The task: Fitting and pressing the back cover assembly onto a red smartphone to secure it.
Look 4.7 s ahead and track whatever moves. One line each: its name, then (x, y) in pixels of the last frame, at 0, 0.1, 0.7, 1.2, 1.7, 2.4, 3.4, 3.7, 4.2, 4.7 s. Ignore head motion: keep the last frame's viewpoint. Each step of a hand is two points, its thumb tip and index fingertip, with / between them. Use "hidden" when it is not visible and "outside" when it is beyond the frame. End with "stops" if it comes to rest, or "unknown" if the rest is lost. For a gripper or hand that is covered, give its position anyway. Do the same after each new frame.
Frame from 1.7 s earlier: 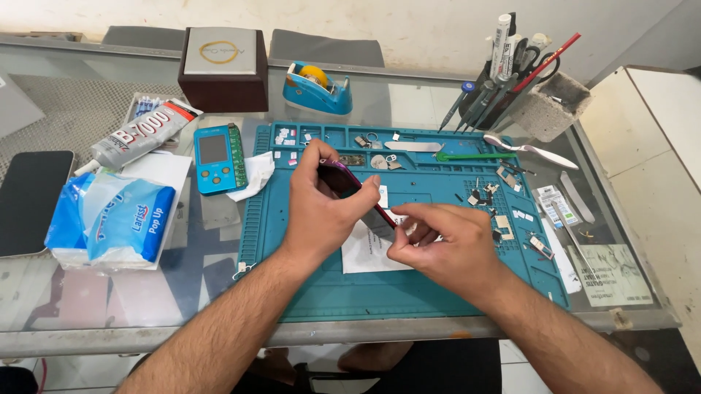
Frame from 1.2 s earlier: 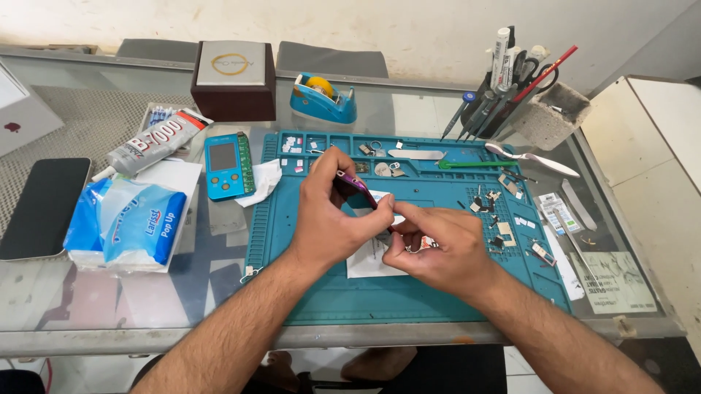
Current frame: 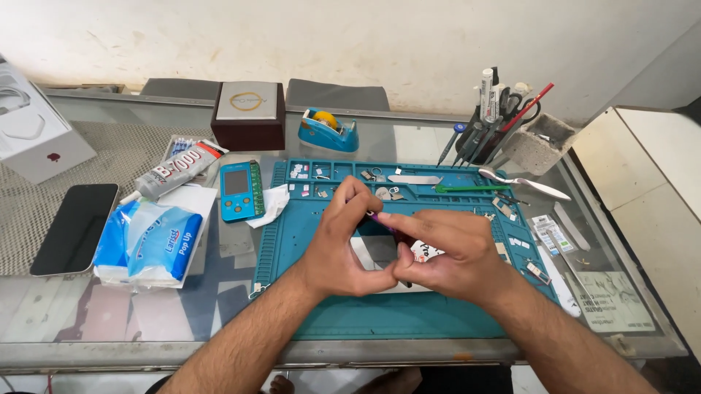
red smartphone: (378, 233) (378, 235) (376, 239) (383, 250) (390, 233) (392, 240) (371, 238) (373, 243) (372, 242) (370, 228)
left hand: (400, 258)/(385, 217) (403, 251)/(384, 221) (415, 255)/(381, 227) (420, 262)/(391, 239) (423, 262)/(377, 187) (424, 276)/(401, 217) (358, 185)/(369, 197) (363, 196)/(372, 215) (360, 200)/(369, 194) (367, 201)/(365, 194)
right hand: (403, 241)/(384, 220) (406, 245)/(385, 225) (403, 240)/(386, 237) (409, 246)/(402, 250) (424, 232)/(407, 228) (400, 232)/(377, 225) (391, 274)/(387, 255) (411, 271)/(385, 251) (409, 276)/(389, 251) (402, 271)/(390, 253)

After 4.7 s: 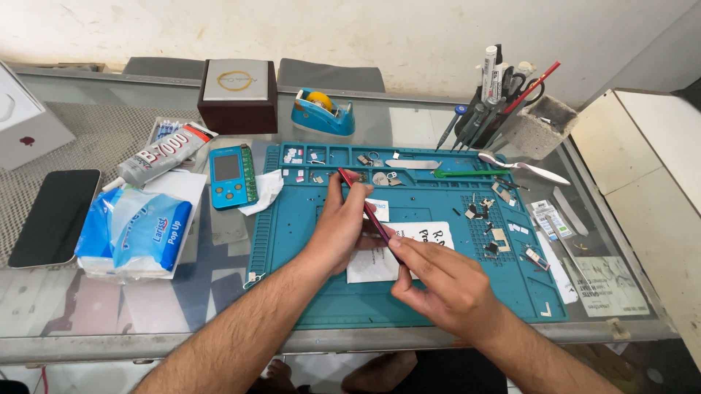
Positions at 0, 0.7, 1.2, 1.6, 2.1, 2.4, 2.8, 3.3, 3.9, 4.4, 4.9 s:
red smartphone: (371, 217) (374, 224) (373, 219) (380, 223) (388, 224) (396, 218) (399, 218) (400, 219) (398, 218) (400, 223) (405, 225)
left hand: (368, 188)/(364, 181) (361, 185)/(373, 186) (370, 193)/(368, 186) (376, 196)/(366, 184) (390, 204)/(381, 170) (406, 235)/(393, 166) (404, 242)/(399, 168) (405, 247)/(402, 170) (410, 243)/(399, 166) (404, 249)/(407, 170) (408, 252)/(411, 173)
right hand: (405, 261)/(393, 244) (405, 264)/(393, 247) (409, 262)/(396, 247) (415, 266)/(411, 259) (420, 263)/(408, 236) (422, 255)/(413, 219) (425, 255)/(415, 222) (428, 258)/(418, 228) (430, 254)/(421, 229) (427, 262)/(419, 233) (429, 265)/(423, 237)

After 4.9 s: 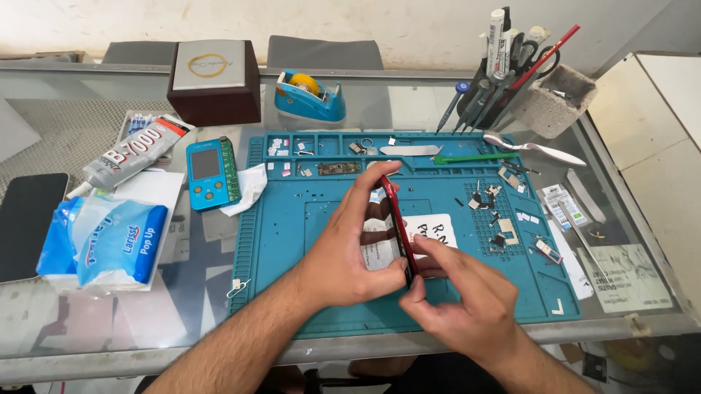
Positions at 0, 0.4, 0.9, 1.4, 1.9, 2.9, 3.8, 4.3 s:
red smartphone: (398, 229) (394, 225) (393, 224) (391, 222) (396, 221) (395, 220) (395, 218) (390, 216)
left hand: (401, 260)/(402, 169) (397, 262)/(401, 166) (400, 260)/(396, 165) (404, 256)/(393, 164) (411, 251)/(396, 164) (417, 247)/(389, 163) (418, 241)/(392, 167) (412, 238)/(391, 165)
right hand: (426, 271)/(418, 242) (425, 269)/(422, 242) (424, 266)/(423, 242) (424, 263)/(421, 243) (427, 260)/(424, 240) (426, 260)/(427, 229) (419, 254)/(417, 228) (399, 212)/(395, 197)

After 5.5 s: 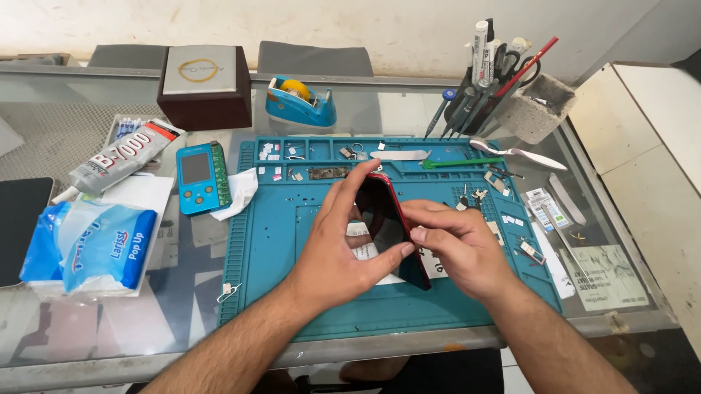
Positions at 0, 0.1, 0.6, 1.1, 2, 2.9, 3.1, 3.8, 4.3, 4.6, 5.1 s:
left hand: (410, 247)/(381, 163) (410, 247)/(382, 164) (404, 257)/(387, 175) (398, 258)/(388, 177) (396, 256)/(385, 173) (397, 262)/(389, 174) (400, 260)/(390, 172) (410, 246)/(367, 160) (407, 254)/(374, 167) (414, 260)/(378, 164) (417, 264)/(376, 167)
right hand: (414, 233)/(392, 212) (412, 231)/(394, 210) (403, 245)/(394, 217) (398, 246)/(391, 213) (398, 249)/(390, 213) (394, 246)/(392, 210) (394, 239)/(397, 182) (410, 222)/(393, 199) (407, 231)/(394, 206) (415, 214)/(401, 196) (411, 231)/(392, 196)

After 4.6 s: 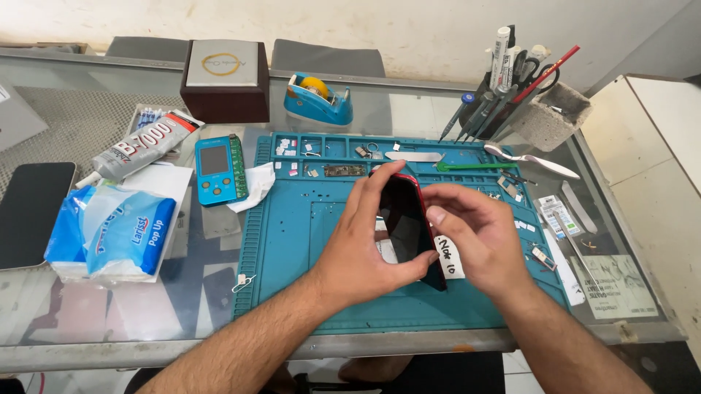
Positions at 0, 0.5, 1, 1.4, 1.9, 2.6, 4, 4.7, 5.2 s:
red smartphone: (409, 228) (404, 229) (406, 229) (407, 229) (407, 229) (405, 223) (389, 212) (395, 211) (399, 216)
left hand: (432, 257)/(401, 161) (436, 261)/(399, 164) (434, 262)/(402, 166) (435, 262)/(401, 163) (438, 263)/(399, 160) (422, 268)/(398, 166) (391, 212)/(360, 154) (418, 255)/(385, 154) (425, 255)/(380, 149)
right hand: (433, 212)/(419, 194) (429, 229)/(411, 194) (428, 237)/(414, 205) (431, 238)/(415, 205) (432, 235)/(417, 202) (384, 198)/(410, 144) (424, 260)/(424, 234) (392, 241)/(406, 195) (419, 249)/(404, 202)

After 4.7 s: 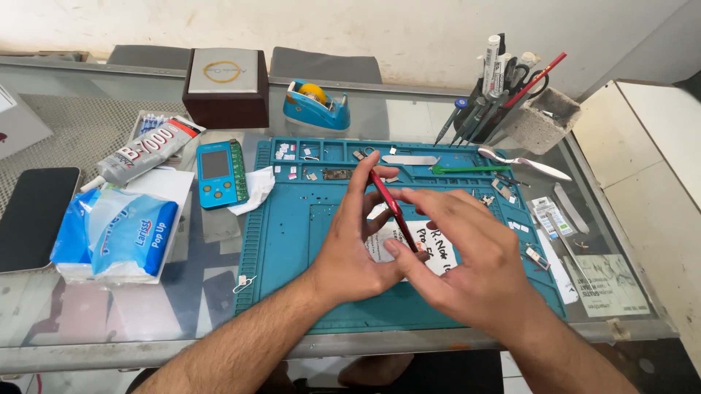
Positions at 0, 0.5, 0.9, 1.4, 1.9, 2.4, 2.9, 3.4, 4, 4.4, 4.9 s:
red smartphone: (392, 211) (396, 216) (395, 214) (399, 215) (394, 214) (388, 212) (387, 213) (391, 215) (387, 214) (396, 223) (399, 226)
left hand: (415, 254)/(382, 157) (422, 253)/(377, 152) (422, 249)/(372, 149) (422, 249)/(373, 150) (423, 245)/(369, 147) (412, 227)/(370, 154) (415, 233)/(378, 153) (413, 265)/(386, 165) (417, 254)/(380, 167) (418, 260)/(397, 183) (421, 267)/(401, 178)
right hand: (390, 240)/(402, 196) (415, 247)/(401, 203) (411, 243)/(405, 212) (418, 245)/(406, 213) (428, 242)/(413, 212) (434, 265)/(415, 241) (429, 264)/(414, 233) (424, 247)/(408, 224) (414, 241)/(402, 219) (418, 252)/(411, 231) (418, 255)/(411, 234)

